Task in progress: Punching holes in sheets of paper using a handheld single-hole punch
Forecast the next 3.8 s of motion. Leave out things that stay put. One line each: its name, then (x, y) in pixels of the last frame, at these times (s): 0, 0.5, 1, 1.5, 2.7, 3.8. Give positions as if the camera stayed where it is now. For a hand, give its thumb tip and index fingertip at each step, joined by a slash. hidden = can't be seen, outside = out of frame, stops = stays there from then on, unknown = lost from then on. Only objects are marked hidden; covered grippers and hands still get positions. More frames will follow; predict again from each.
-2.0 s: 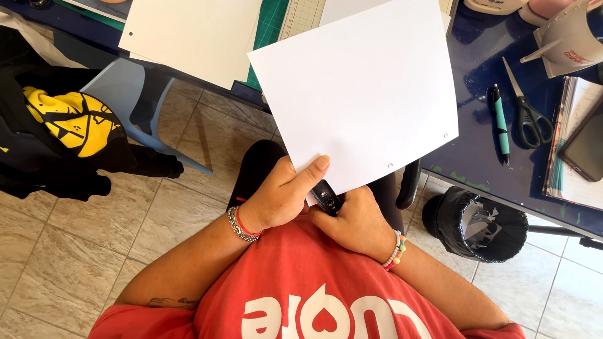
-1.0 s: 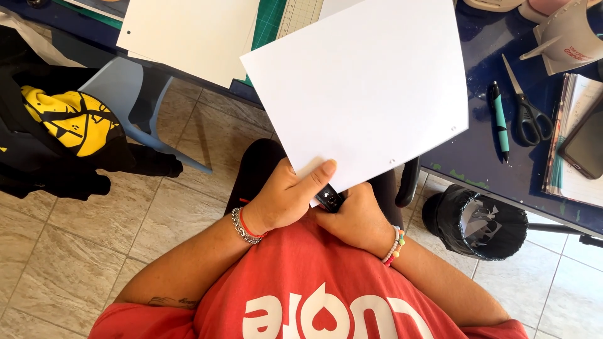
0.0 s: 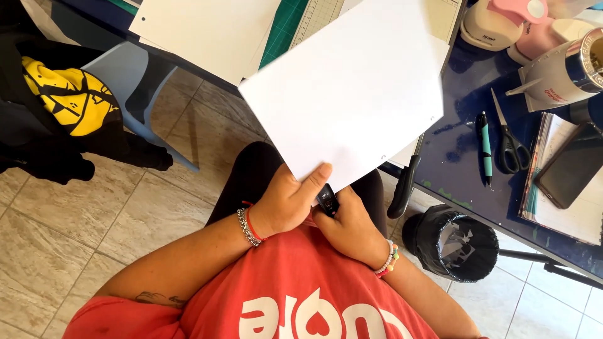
black handheld hole punch: (327, 202) (333, 193) (347, 192) (344, 197) (348, 185) (347, 183)
white sheet with pink patterned back: (349, 92) (314, 65) (329, 110) (332, 114) (320, 105) (309, 110)
left hand: (322, 173)/(334, 171) (305, 145)/(324, 141) (279, 150)/(298, 140) (280, 160)/(302, 148) (278, 163)/(302, 151) (283, 181)/(295, 170)
right hand: (316, 209)/(320, 199) (323, 205)/(327, 173) (331, 204)/(337, 192) (323, 206)/(330, 195) (331, 191)/(344, 181) (326, 191)/(334, 184)

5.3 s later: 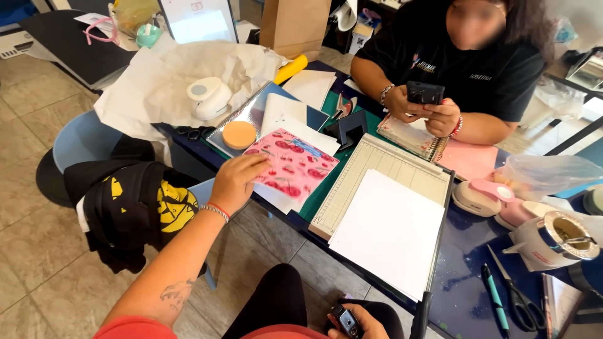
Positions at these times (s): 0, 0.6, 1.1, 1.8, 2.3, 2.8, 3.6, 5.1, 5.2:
black handheld hole punch: (346, 321) (349, 324) (348, 324) (354, 328) (369, 320) (402, 319) (472, 309) (388, 306) (388, 306)
white sheet with pink patterned back: (292, 164) (266, 109) (260, 121) (294, 160) (327, 148) stops
white paper sheet: (388, 231) (388, 231) (388, 231) (388, 231) (388, 231) (388, 235) (363, 235) (323, 222) (322, 222)
left hand: (250, 170)/(271, 163) (227, 95)/(227, 94) (244, 89)/(251, 83) (301, 136)/(300, 124) (340, 260)/(350, 253) (354, 257)/(351, 261) (355, 261)/(375, 263) (352, 276)/(363, 278) (351, 276)/(363, 274)
right hand: (328, 333)/(336, 308) (332, 333)/(336, 312) (330, 335)/(336, 313) (334, 334)/(341, 313) (354, 324)/(350, 301) (397, 320)/(390, 290) (460, 325)/(448, 296) (365, 303)/(364, 287) (365, 302)/(363, 290)

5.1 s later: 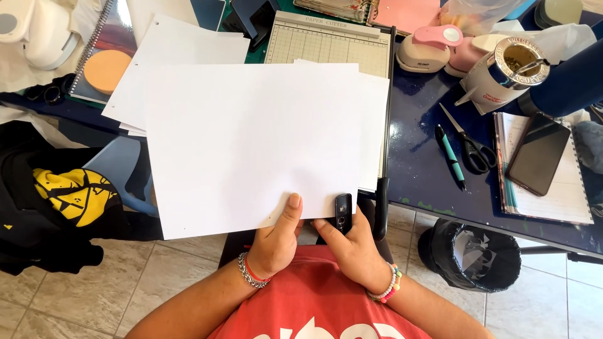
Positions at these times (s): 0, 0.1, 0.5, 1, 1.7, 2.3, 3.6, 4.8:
black handheld hole punch: (343, 212) (343, 212) (342, 209) (350, 209) (328, 218) (325, 219) (316, 229) (312, 233)
white paper sheet: (253, 149) (251, 149) (243, 156) (261, 170) (299, 141) (302, 146) (323, 129) (330, 132)
left hand: (298, 197)/(313, 193) (298, 198)/(312, 188) (302, 203)/(309, 212) (244, 228)/(263, 207) (291, 203)/(304, 187) (297, 206)/(312, 199) (276, 192)/(297, 194) (299, 193)/(322, 197)
right hand: (319, 219)/(316, 201) (319, 218)/(316, 205) (319, 216)/(329, 218) (322, 217)/(341, 221) (304, 230)/(309, 235) (301, 223)/(309, 228) (293, 243)/(310, 235) (296, 239)/(307, 239)

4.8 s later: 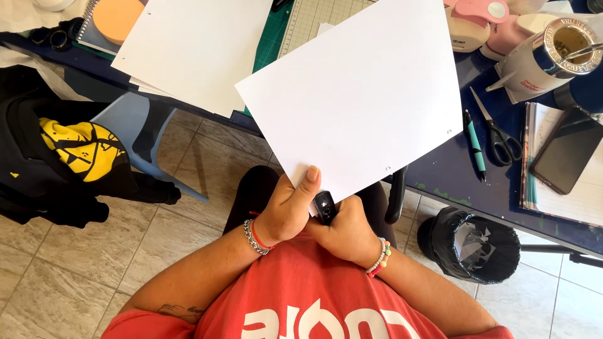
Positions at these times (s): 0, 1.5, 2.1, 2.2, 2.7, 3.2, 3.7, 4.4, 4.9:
black handheld hole punch: (325, 207) (320, 207) (319, 209) (319, 209) (321, 210) (323, 208) (323, 208) (320, 220) (350, 203)
white paper sheet: (356, 102) (360, 116) (366, 120) (369, 120) (369, 116) (374, 114) (361, 109) (360, 111) (332, 127)
left hand: (322, 163)/(345, 169) (320, 165)/(327, 194) (325, 164)/(333, 194) (324, 166)/(331, 196) (328, 158)/(334, 189) (327, 163)/(333, 193) (327, 169)/(332, 193) (337, 172)/(350, 181) (283, 153)/(299, 151)
right hand: (308, 212)/(320, 213) (301, 212)/(316, 213) (302, 208)/(314, 206) (302, 208)/(314, 205) (307, 213)/(320, 217) (309, 214)/(323, 222) (301, 215)/(318, 222) (306, 231)/(312, 212) (331, 217)/(338, 208)

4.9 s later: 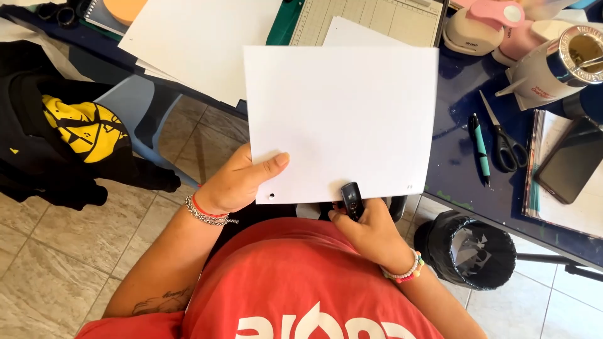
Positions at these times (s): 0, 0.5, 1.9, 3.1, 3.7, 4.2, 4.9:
black handheld hole punch: (351, 202) (349, 200) (354, 194) (377, 191) (385, 188) (380, 191) (381, 192)
white paper sheet: (339, 122) (344, 120) (336, 110) (321, 111) (306, 103) (296, 107) (293, 105)
left hand: (288, 145)/(305, 145) (287, 152)/(306, 149) (290, 161)/(311, 160) (267, 170)/(281, 147) (241, 170)/(254, 141) (229, 174)/(240, 145) (231, 176)/(242, 146)
right hand: (331, 214)/(339, 206) (334, 207)/(342, 208) (338, 199)/(347, 203) (338, 193)/(352, 189) (354, 191)/(372, 186) (354, 193)/(371, 192) (355, 191)/(370, 195)

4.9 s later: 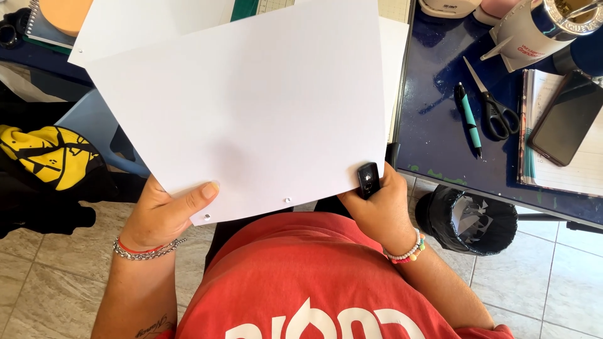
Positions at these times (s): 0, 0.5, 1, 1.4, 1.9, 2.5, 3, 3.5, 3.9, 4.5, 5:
black handheld hole punch: (368, 180) (348, 185) (354, 189) (371, 196) (365, 188) (388, 196) (443, 180) (348, 197) (364, 189) (363, 186) (361, 183)
white paper sheet: (247, 111) (201, 133) outside (177, 34) (102, 16) stops
white paper sheet: (394, 61) (394, 61) (394, 61) (394, 61) (394, 61) (344, 108) (346, 123) (259, 66) (279, 93) (270, 104) (262, 105)
left hand: (207, 186)/(213, 154) (197, 174)/(205, 141) outside outside (278, 155)/(301, 101) (281, 183)/(280, 158) (318, 162)/(340, 145) (303, 155)/(303, 185) (314, 171)/(307, 204) (317, 179)/(316, 197) (315, 179)/(315, 196)
right hand: (341, 183)/(358, 184) (331, 195)/(330, 178) (332, 204)/(330, 180) (348, 212)/(345, 187) (357, 198)/(341, 173) (383, 203)/(368, 164) (425, 197)/(413, 155) (327, 213)/(323, 190) (330, 198)/(320, 193) (335, 191)/(330, 197) (336, 189)/(335, 198)

